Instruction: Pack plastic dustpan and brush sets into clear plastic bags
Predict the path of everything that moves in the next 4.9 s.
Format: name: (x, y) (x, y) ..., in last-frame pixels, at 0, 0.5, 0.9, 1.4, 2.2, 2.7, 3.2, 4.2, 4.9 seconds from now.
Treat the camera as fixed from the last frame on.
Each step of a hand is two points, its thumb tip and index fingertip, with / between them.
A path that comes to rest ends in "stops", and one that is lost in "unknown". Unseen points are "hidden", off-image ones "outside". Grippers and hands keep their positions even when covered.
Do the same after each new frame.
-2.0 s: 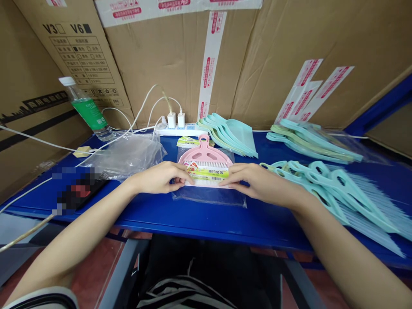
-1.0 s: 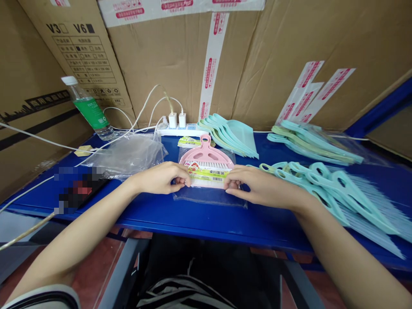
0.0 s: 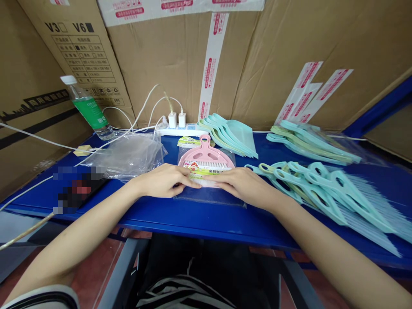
left hand: (182, 185)/(201, 191) (181, 185)/(201, 191) (180, 186)/(201, 190) (181, 186)/(199, 192) (182, 187)/(197, 192) (182, 184)/(201, 189) (182, 187)/(198, 193) (184, 193)/(196, 192) (193, 182)/(190, 190)
right hand: (216, 183)/(198, 179) (215, 185)/(199, 181) (214, 186)/(199, 184) (214, 185)/(200, 188) (218, 186)/(201, 187) (218, 185)/(202, 187) (218, 186)/(203, 187) (219, 185)/(205, 187) (217, 182)/(207, 189)

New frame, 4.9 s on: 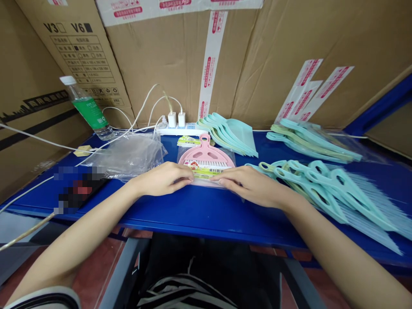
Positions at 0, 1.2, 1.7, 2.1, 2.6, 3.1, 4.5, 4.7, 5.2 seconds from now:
left hand: (193, 182)/(191, 190) (191, 176)/(190, 181) (192, 176)/(192, 181) (191, 177)/(190, 182) (191, 175)/(193, 178) (190, 174)/(193, 173) (183, 171)/(192, 170) (182, 171)/(193, 173) (183, 175)/(205, 177)
right hand: (217, 182)/(208, 188) (227, 178)/(221, 188) (226, 177)/(224, 186) (224, 177)/(227, 186) (224, 179)/(221, 183) (224, 176)/(219, 181) (226, 177)/(215, 181) (227, 177)/(212, 179) (227, 179)/(209, 181)

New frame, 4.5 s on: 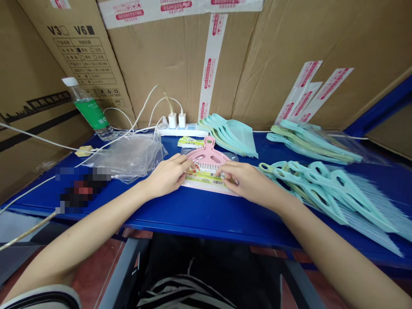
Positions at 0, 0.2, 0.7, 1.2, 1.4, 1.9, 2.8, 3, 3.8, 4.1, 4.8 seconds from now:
left hand: (183, 171)/(192, 170) (183, 171)/(193, 173) (183, 175)/(205, 177) (184, 175)/(206, 177) (183, 176)/(207, 177) (185, 175)/(205, 178) (181, 172)/(191, 178) (181, 171)/(182, 180) (186, 177)/(194, 177) (188, 176)/(188, 177) (183, 175)/(206, 178)
right hand: (226, 178)/(215, 181) (227, 177)/(212, 179) (227, 180)/(209, 181) (227, 180)/(207, 181) (227, 180)/(205, 181) (225, 178)/(210, 182) (228, 176)/(223, 184) (231, 175)/(229, 186) (235, 174)/(227, 183) (237, 174)/(233, 186) (230, 176)/(209, 180)

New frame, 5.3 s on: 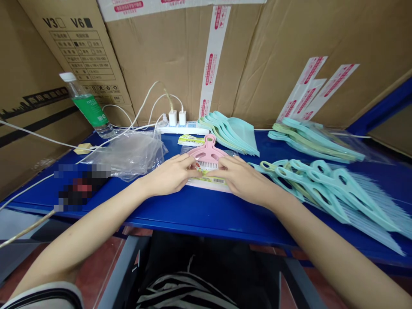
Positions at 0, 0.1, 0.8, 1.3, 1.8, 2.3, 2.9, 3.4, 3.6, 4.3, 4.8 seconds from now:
left hand: (188, 175)/(202, 178) (189, 176)/(203, 178) (183, 169)/(188, 177) (181, 168)/(181, 177) (185, 171)/(189, 175) (189, 174)/(191, 176) (184, 172)/(191, 178) (184, 174)/(202, 177) (183, 174)/(201, 176) (180, 171)/(191, 176) (176, 168)/(182, 178)
right hand: (225, 174)/(204, 178) (223, 174)/(203, 178) (236, 173)/(227, 185) (238, 174)/(239, 187) (239, 173)/(222, 182) (238, 176)/(217, 181) (236, 175)/(215, 180) (231, 176)/(207, 179) (231, 176)/(207, 179) (240, 174)/(226, 183) (240, 172)/(235, 185)

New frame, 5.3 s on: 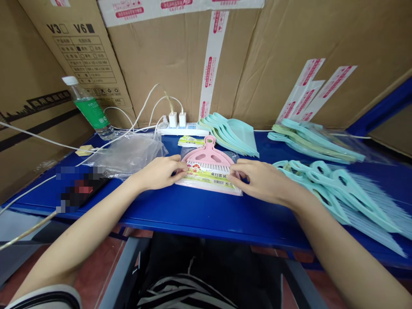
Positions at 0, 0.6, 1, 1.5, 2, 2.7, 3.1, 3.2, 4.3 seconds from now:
pink dustpan and brush set in clear bag: (209, 167) (210, 164) (207, 161) (206, 161) (205, 160) (211, 151) (210, 154) (209, 157) (227, 167)
left hand: (185, 173)/(181, 178) (187, 194)/(187, 193) (196, 193)/(196, 196) (204, 193)/(203, 193) (201, 186)/(205, 186) (187, 158)/(194, 154) (183, 154)/(188, 152) (183, 153)/(187, 154) (194, 171)/(206, 165)
right hand: (233, 175)/(239, 184) (235, 158)/(237, 155) (229, 152)/(228, 145) (215, 167)/(212, 149) (215, 166)/(213, 151) (227, 163)/(223, 138) (225, 163)/(223, 141) (223, 165)/(218, 145) (263, 191)/(226, 177)

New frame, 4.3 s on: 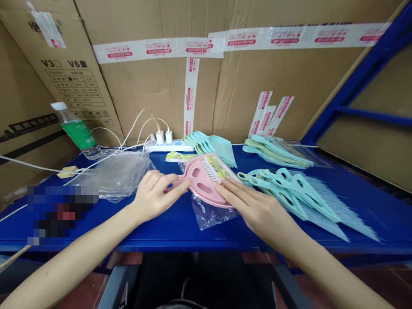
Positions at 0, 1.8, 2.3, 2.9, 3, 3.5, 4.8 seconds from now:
pink dustpan and brush set in clear bag: (207, 180) (274, 141) (268, 143) (269, 143) (270, 143) (269, 143) (273, 145)
left hand: (180, 186)/(189, 180) (177, 191)/(183, 191) stops
right hand: (239, 199)/(208, 189) (274, 154)/(270, 143) (268, 155)/(264, 146) (267, 153)/(266, 144) (267, 152)/(266, 143) (262, 151)/(261, 136) (268, 179)/(257, 176)

